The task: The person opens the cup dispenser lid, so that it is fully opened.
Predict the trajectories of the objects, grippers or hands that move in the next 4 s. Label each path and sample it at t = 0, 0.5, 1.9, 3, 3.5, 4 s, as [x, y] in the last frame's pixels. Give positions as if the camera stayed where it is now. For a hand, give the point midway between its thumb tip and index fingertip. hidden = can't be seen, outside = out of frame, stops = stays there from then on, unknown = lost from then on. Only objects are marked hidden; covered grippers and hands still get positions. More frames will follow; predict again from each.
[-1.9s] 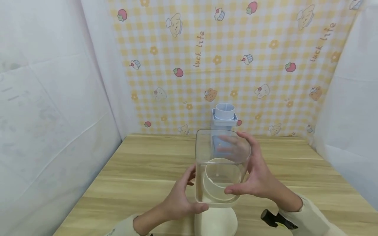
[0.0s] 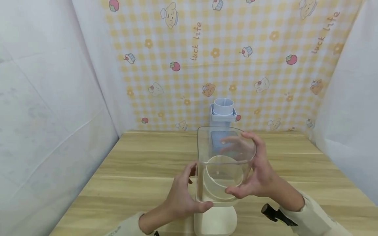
right hand: [233, 161] [233, 164] [231, 157] [232, 156] [236, 156] [237, 150]

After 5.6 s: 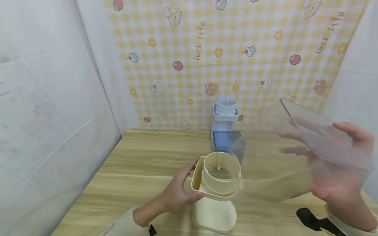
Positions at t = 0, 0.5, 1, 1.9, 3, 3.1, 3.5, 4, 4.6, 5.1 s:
clear plastic dispenser lid: hidden hidden [278, 195] [241, 213] [219, 211] [219, 210] [215, 207] [214, 205] [206, 196] [201, 192]
cream cup dispenser base: [215, 193] [209, 189] [204, 186] [200, 181] [199, 177] [199, 176] [199, 175] [195, 169] [190, 155] [187, 144]
left hand: [200, 174] [193, 168] [186, 160] [182, 153] [186, 159] [187, 160] [188, 160] [182, 153] [177, 139] [175, 129]

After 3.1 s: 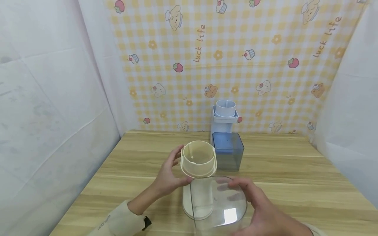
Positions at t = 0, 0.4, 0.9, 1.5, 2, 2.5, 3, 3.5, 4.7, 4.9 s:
clear plastic dispenser lid: [219, 210] [214, 208] [214, 205] [205, 197] [200, 193] [196, 188] [195, 188] [195, 184] [191, 164] [190, 163]
cream cup dispenser base: [198, 177] [199, 176] [194, 169] [189, 156] [187, 145] [185, 138] [186, 130] [187, 126] stops
left hand: [187, 160] [188, 160] [182, 154] [177, 140] [175, 130] [175, 122] [176, 116] [177, 113] stops
right hand: [228, 211] [223, 207] [222, 205] [212, 194] [206, 186] [201, 181] [199, 181] [198, 178] [193, 159] [192, 157]

